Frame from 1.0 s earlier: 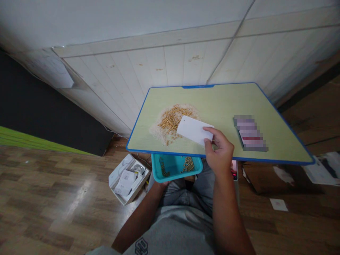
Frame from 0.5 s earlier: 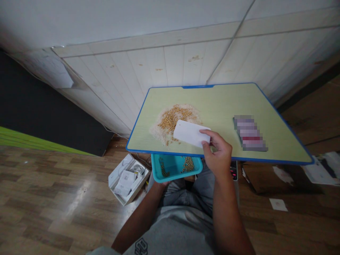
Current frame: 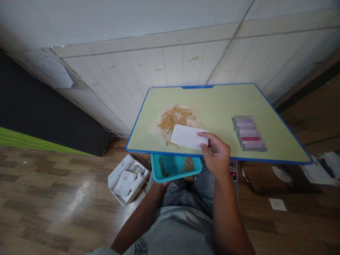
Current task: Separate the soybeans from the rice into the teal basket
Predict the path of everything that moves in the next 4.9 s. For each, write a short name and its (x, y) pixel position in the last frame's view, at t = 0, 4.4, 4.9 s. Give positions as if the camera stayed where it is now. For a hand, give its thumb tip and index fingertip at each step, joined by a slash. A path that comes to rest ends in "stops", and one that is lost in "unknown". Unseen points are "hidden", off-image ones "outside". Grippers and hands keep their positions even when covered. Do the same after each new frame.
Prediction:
white rectangular scraper card: (189, 137) (182, 140) (180, 142)
right hand: (202, 144)/(196, 136) (196, 146)/(189, 140) (194, 147)/(186, 142)

